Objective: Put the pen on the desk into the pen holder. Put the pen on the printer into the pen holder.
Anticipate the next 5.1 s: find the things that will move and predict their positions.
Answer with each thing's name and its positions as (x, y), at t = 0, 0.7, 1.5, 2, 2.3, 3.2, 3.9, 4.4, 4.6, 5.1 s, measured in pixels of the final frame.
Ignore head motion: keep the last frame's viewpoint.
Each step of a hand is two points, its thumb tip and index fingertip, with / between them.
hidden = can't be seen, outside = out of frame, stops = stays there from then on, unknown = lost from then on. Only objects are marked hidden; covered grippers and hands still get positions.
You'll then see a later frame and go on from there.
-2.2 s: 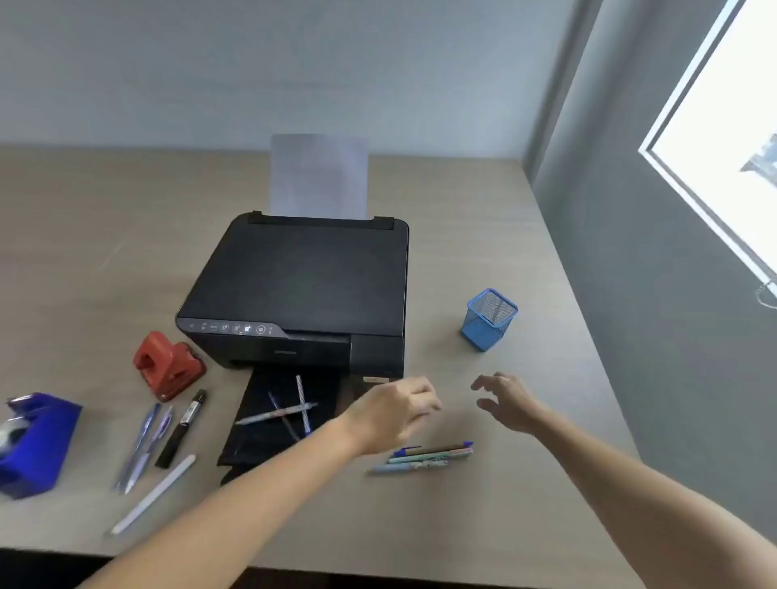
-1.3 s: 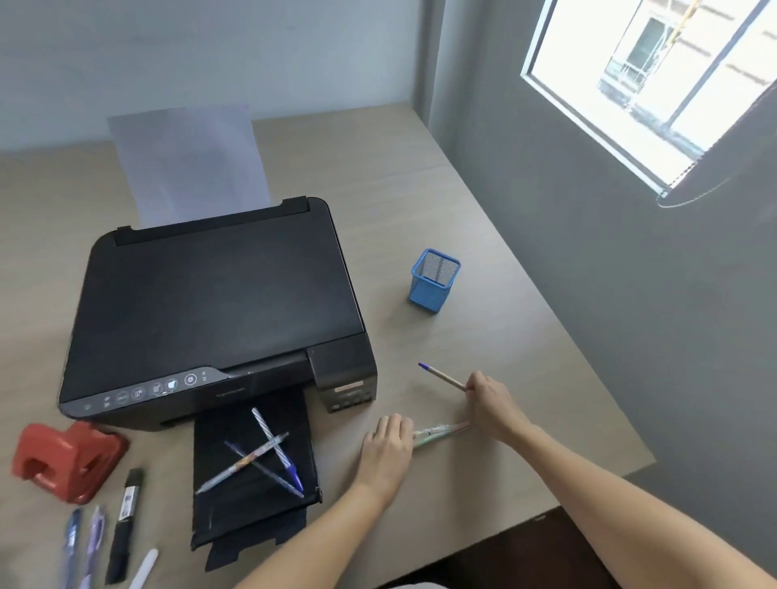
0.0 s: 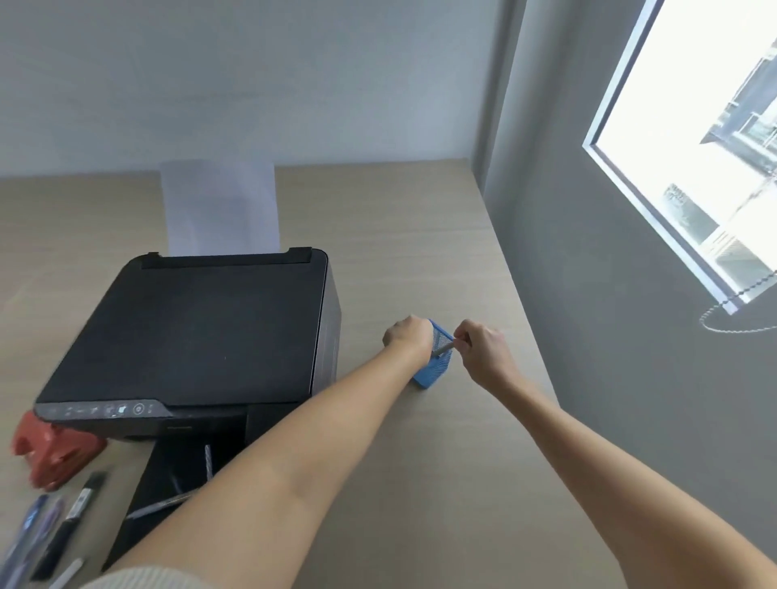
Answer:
white pen with blue cap: (209, 468) (209, 468) (216, 481) (312, 511) (443, 418) (437, 346) hidden hidden hidden hidden
pair of patterned and blue pens: (170, 499) (173, 506) (191, 496) (224, 503) (341, 460) (419, 331) hidden hidden hidden hidden
pair of blue and purple pens: (29, 540) (29, 540) (29, 540) (29, 540) (29, 540) (29, 540) (29, 540) (49, 530) (36, 532) (48, 524)
black marker: (68, 526) (68, 526) (68, 526) (68, 526) (68, 526) (68, 526) (68, 526) (68, 526) (72, 524) (4, 553)
left hand: (409, 351)/(413, 342) (176, 517)/(190, 504) (163, 521)/(167, 493) (203, 507)/(205, 511) (335, 475)/(338, 482) (417, 314)/(409, 303) (44, 495)/(48, 497) (23, 550)/(16, 536) (12, 555)/(3, 541) (11, 546)/(20, 538)
right hand: (462, 339)/(459, 343) (319, 501)/(319, 499) (220, 491)/(235, 490) (333, 514)/(335, 523) (465, 435)/(454, 426) (458, 340)/(444, 329) (102, 404)/(90, 406) (51, 515)/(73, 523) (60, 493)/(92, 497) outside

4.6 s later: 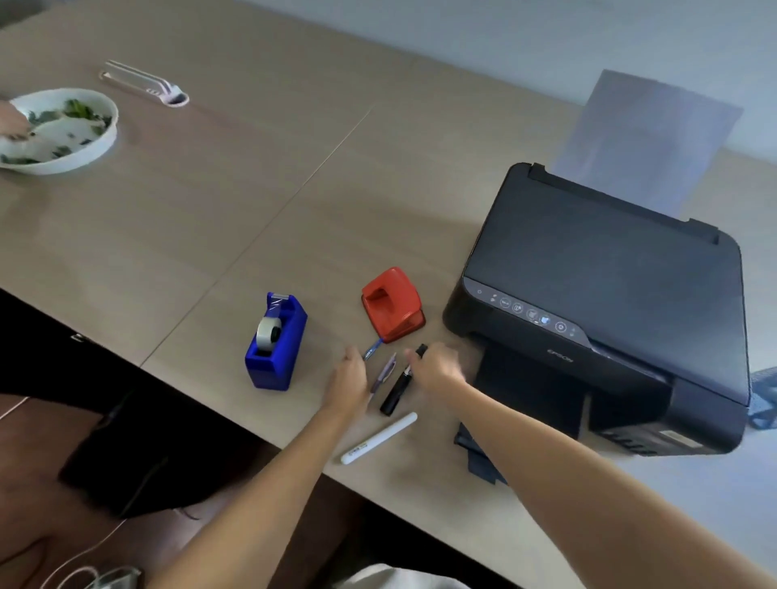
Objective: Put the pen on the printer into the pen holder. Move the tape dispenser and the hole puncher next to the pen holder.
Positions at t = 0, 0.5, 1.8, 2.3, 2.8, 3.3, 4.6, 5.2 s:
pair of blue and purple pens: (371, 369) (369, 365) outside outside outside stops
black marker: (404, 379) (388, 383) outside outside stops
white marker: (379, 438) (379, 438) outside outside outside stops
blue mesh pen holder: (762, 400) (762, 400) (762, 400) (762, 400) (774, 377) (772, 370) stops
blue tape dispenser: (276, 341) (276, 341) hidden hidden hidden hidden (282, 340) (583, 285)
red hole puncher: (392, 304) (392, 304) (392, 304) (392, 304) (392, 304) (392, 304) (383, 291) (740, 213)
left hand: (362, 380)/(356, 365) (355, 371)/(353, 366) outside outside outside outside (290, 341)/(271, 346) (625, 310)/(548, 298)
right hand: (409, 351)/(420, 365) (378, 400)/(386, 390) outside outside outside outside (386, 296)/(393, 292) outside

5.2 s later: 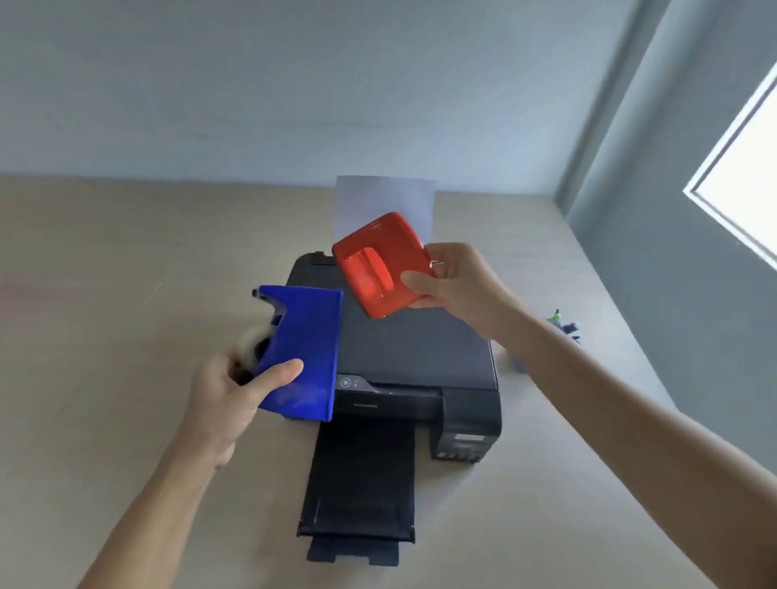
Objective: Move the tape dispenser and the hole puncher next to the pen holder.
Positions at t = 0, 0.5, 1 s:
blue tape dispenser: (297, 352) (598, 425) (541, 411)
red hole puncher: (382, 265) (661, 376) (588, 413)
left hand: (301, 366)/(274, 373) (610, 432)/(578, 423) (554, 422)/(531, 412)
right hand: (406, 282)/(401, 276) (682, 387)/(675, 382) (599, 418)/(594, 418)

